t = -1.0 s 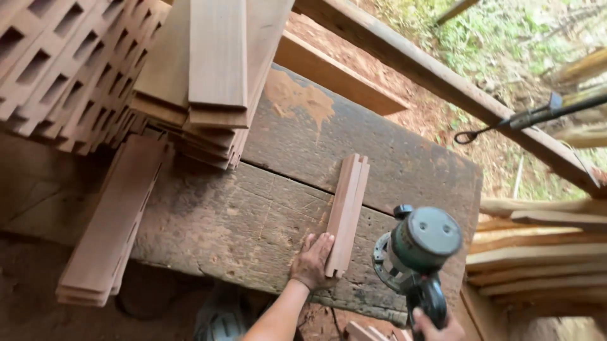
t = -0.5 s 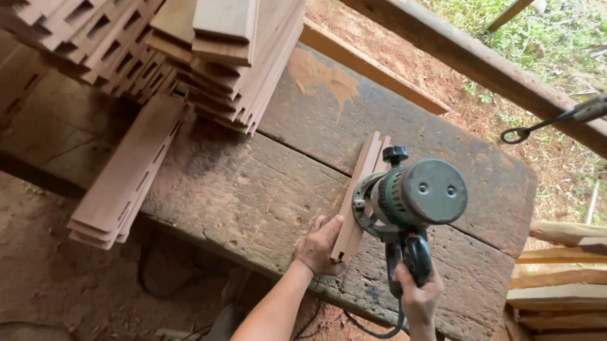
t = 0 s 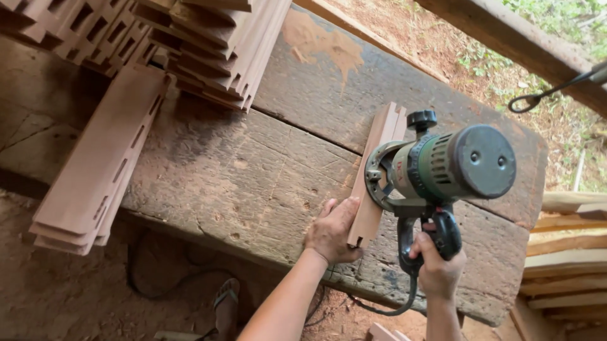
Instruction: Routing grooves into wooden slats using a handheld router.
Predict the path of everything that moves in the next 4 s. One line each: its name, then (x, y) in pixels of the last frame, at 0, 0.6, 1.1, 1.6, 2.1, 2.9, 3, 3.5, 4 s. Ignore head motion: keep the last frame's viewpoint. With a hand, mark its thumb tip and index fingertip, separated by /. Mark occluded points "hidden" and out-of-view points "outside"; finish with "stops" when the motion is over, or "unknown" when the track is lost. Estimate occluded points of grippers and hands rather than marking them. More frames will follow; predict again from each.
green handheld router: (429, 172) (429, 180) (419, 212) (410, 243) (406, 255) (407, 251) (408, 243) (412, 189) (426, 143)
left hand: (362, 244)/(358, 197) (358, 251)/(355, 203) (357, 249)/(349, 202) (361, 248)/(348, 204) (358, 241)/(351, 205) stops
right hand: (423, 237)/(426, 228) (407, 244)/(412, 240) (391, 280)/(397, 268) (376, 312)/(384, 300) (369, 321)/(378, 310) (370, 314)/(380, 302) (371, 306)/(381, 296) (384, 249)/(393, 239) (401, 201)/(411, 195)

